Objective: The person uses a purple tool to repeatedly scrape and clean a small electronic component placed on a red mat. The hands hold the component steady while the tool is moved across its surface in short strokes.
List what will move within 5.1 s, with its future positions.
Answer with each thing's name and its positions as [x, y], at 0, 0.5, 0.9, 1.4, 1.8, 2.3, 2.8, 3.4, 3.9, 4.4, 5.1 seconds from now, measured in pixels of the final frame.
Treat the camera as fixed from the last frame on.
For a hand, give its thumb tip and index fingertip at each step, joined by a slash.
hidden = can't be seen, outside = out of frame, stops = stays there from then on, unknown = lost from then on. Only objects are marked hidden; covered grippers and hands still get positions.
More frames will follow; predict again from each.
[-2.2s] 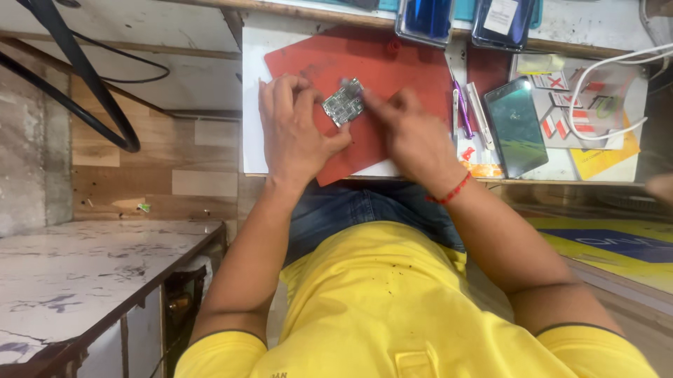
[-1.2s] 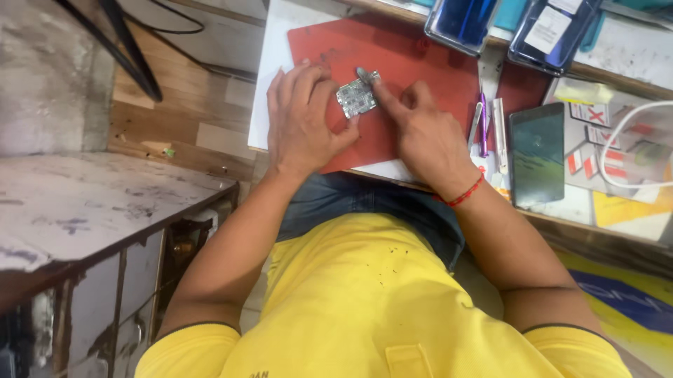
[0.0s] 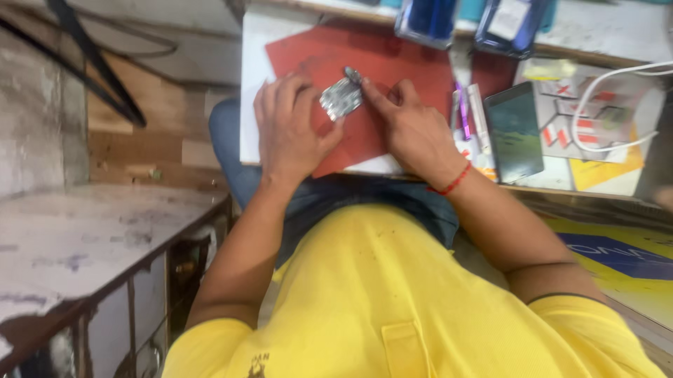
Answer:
small cleaning brush: [353, 77] [355, 101] [357, 101] [348, 97] [340, 94] [328, 87] [322, 83] [322, 99] [321, 110] [330, 111] [326, 106]
left hand: [336, 128]/[315, 98] [337, 124]/[317, 94] [354, 115]/[338, 82] [340, 133]/[320, 108] [330, 122]/[308, 93] [323, 124]/[301, 97] [320, 122]/[299, 90] [319, 121]/[300, 93] [322, 121]/[301, 92] [323, 122]/[300, 86] [322, 122]/[303, 92]
right hand: [388, 130]/[361, 97] [390, 131]/[362, 96] [394, 135]/[362, 97] [521, 130]/[512, 92] [379, 139]/[351, 101] [371, 123]/[338, 93] [368, 125]/[337, 92] [368, 129]/[333, 105] [362, 135]/[330, 110] [363, 135]/[330, 106] [369, 135]/[336, 109]

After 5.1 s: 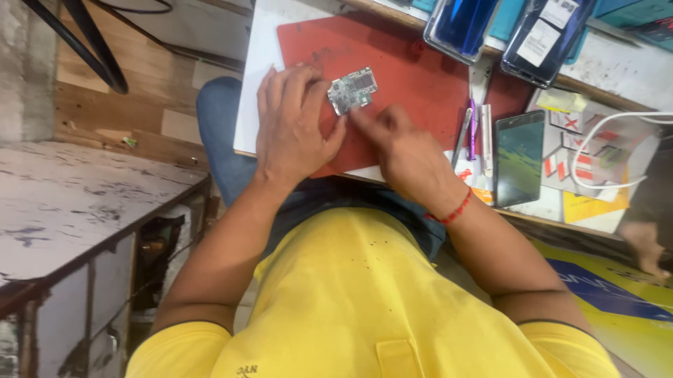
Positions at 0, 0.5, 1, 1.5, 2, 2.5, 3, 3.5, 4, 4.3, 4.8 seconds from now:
small cleaning brush: [346, 105] [365, 87] [360, 100] [371, 84] [375, 77] [362, 82] [354, 94] [355, 95] [348, 109] [357, 89] [366, 75]
left hand: [340, 122]/[326, 88] [344, 118]/[329, 84] [348, 117]/[330, 80] [346, 122]/[332, 88] [346, 120]/[330, 86] [371, 142]/[357, 121] outside outside [400, 363]/[417, 328] [348, 124]/[331, 87] [345, 121]/[330, 88]
right hand: [387, 142]/[356, 110] [398, 129]/[372, 90] [392, 127]/[364, 87] [403, 123]/[375, 81] [411, 124]/[387, 81] [401, 131]/[379, 93] [397, 133]/[366, 98] [397, 138]/[366, 102] [388, 139]/[360, 108] [399, 132]/[369, 93] [405, 127]/[380, 89]

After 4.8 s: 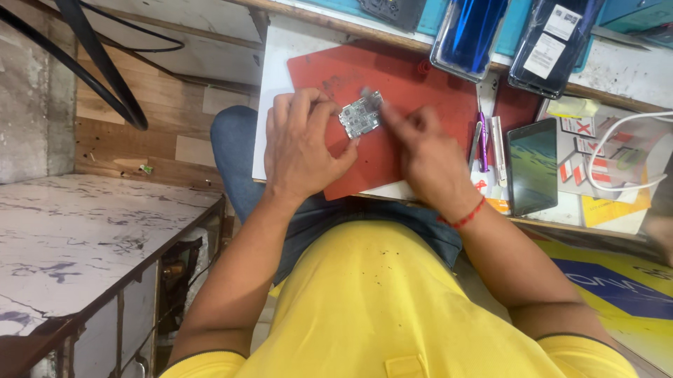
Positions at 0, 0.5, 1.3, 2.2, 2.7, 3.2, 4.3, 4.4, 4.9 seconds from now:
small cleaning brush: [371, 99] [366, 115] [359, 122] [356, 120] [356, 123] [371, 121] [358, 126] [378, 120] [375, 90]
right hand: [411, 146]/[385, 112] [404, 158]/[375, 123] [408, 164]/[373, 126] [398, 160]/[371, 125] [384, 157]/[368, 126] [400, 159]/[382, 123] [405, 162]/[374, 125] [410, 151]/[384, 112] [411, 138]/[387, 96]

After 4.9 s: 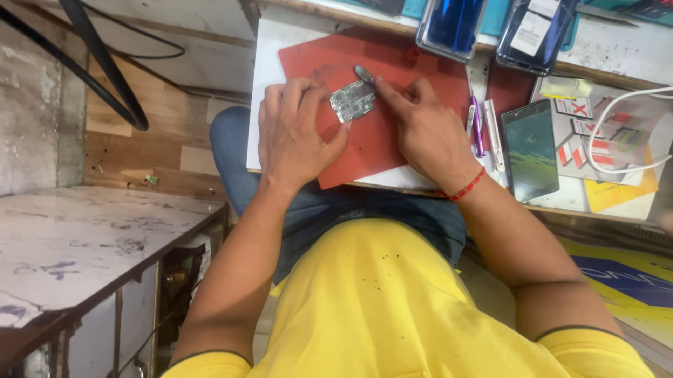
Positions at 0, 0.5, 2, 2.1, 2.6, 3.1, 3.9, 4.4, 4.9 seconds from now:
small cleaning brush: [365, 76] [352, 103] [358, 109] [369, 78] [371, 88] [366, 89] [354, 109] [350, 110] [349, 90]
left hand: [345, 129]/[328, 98] [342, 131]/[327, 104] [354, 134]/[337, 100] [355, 137]/[337, 104] [352, 140]/[340, 108] [349, 144]/[335, 114] [347, 129]/[331, 100] [347, 130]/[330, 100] [343, 117]/[324, 83]
right hand: [402, 121]/[377, 81] [390, 134]/[358, 103] [406, 139]/[374, 105] [412, 129]/[381, 95] [401, 138]/[369, 97] [401, 145]/[373, 113] [391, 138]/[355, 105] [379, 134]/[349, 104] [394, 126]/[358, 90]

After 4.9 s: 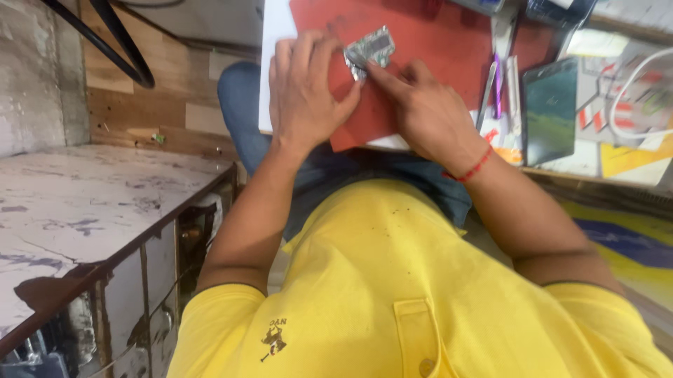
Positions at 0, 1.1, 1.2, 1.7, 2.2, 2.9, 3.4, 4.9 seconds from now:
small cleaning brush: [360, 60] [384, 62] [359, 103] [356, 99] [358, 110] [374, 74] [370, 75] [359, 97]
left hand: [352, 89]/[335, 52] [363, 115]/[346, 83] stops
right hand: [404, 100]/[369, 60] [419, 123]/[388, 83] [410, 130]/[376, 94] [403, 132]/[374, 98] [406, 133]/[374, 100] [405, 120]/[378, 79] [405, 116]/[371, 82] [403, 120]/[367, 84]

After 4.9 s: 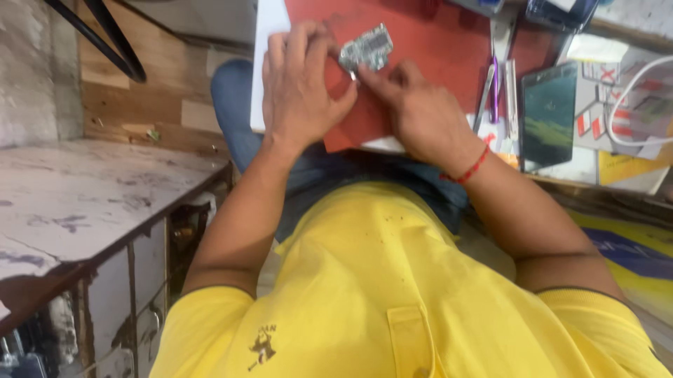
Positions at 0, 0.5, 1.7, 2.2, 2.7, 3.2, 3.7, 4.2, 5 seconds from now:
small cleaning brush: [350, 65] [349, 70] [360, 56] [364, 65] [376, 20] [367, 20] [364, 39] [364, 49] [354, 32]
left hand: [351, 85]/[332, 49] [351, 85]/[332, 50] [356, 84]/[343, 47] [355, 88]/[339, 52] [355, 94]/[339, 49] [386, 189]/[393, 182] [517, 177]/[564, 137] [354, 94]/[337, 56] [344, 90]/[329, 54]
right hand: [400, 90]/[359, 50] [399, 90]/[361, 52] [403, 96]/[373, 56] [404, 93]/[372, 53] [412, 78]/[389, 39] [413, 67]/[385, 27] [391, 84]/[373, 52] [397, 86]/[372, 54] [402, 90]/[373, 53]

